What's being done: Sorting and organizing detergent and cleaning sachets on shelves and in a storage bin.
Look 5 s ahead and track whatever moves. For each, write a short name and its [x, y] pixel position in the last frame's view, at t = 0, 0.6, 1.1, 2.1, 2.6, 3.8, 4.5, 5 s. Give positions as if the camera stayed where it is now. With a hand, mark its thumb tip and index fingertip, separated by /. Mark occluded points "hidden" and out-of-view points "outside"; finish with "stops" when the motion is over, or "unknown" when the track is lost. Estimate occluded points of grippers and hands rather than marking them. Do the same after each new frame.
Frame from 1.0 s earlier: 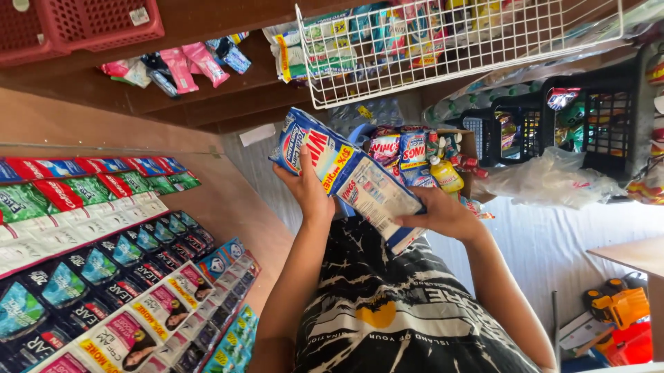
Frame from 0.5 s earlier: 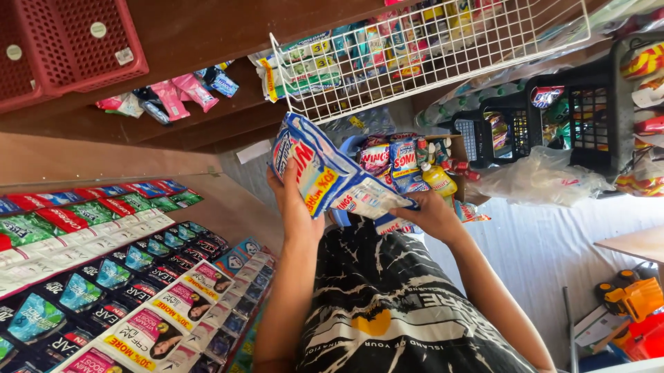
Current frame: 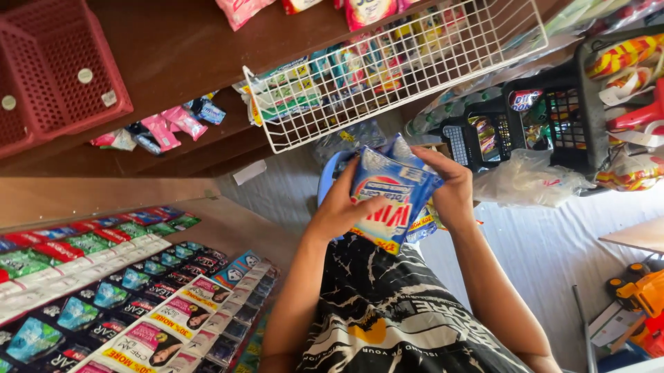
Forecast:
strip of blue Wings detergent sachets: [390, 197] [384, 195] [375, 200] [372, 231] [370, 230] [355, 225] [352, 220] [367, 217]
left hand: [379, 198]/[370, 155] [382, 200]/[366, 155] [374, 212]/[353, 167] [372, 229]/[362, 200] [347, 210]/[373, 212] [327, 254]/[342, 218] [319, 247]/[336, 215] [318, 262]/[339, 214]
right hand: [415, 175]/[413, 152] [396, 177]/[395, 151] [384, 188]/[377, 167] [381, 210]/[376, 189] [373, 210]/[371, 187] [391, 191]/[377, 181] [393, 173]/[381, 165] [401, 157]/[417, 145]

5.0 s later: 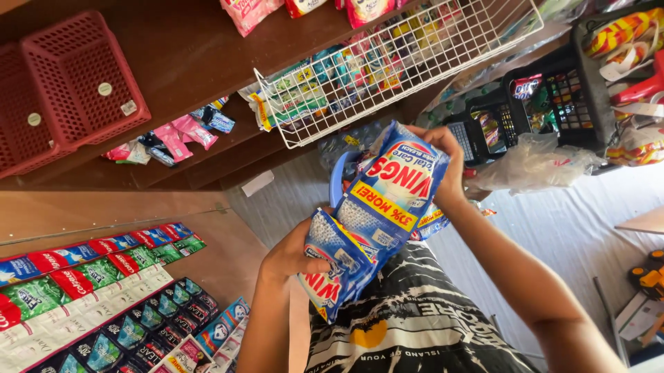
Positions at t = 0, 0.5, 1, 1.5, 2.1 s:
strip of blue Wings detergent sachets: [373, 218] [382, 211] [385, 208] [383, 212] [360, 213]
left hand: [326, 266]/[345, 216] [331, 261]/[349, 214] [332, 256]/[357, 204] [344, 257]/[361, 204] [333, 256]/[346, 189]
right hand: [404, 154]/[420, 141] [434, 152]/[435, 136] [438, 154]/[418, 150] [433, 165]/[413, 152] [398, 178]/[389, 163]

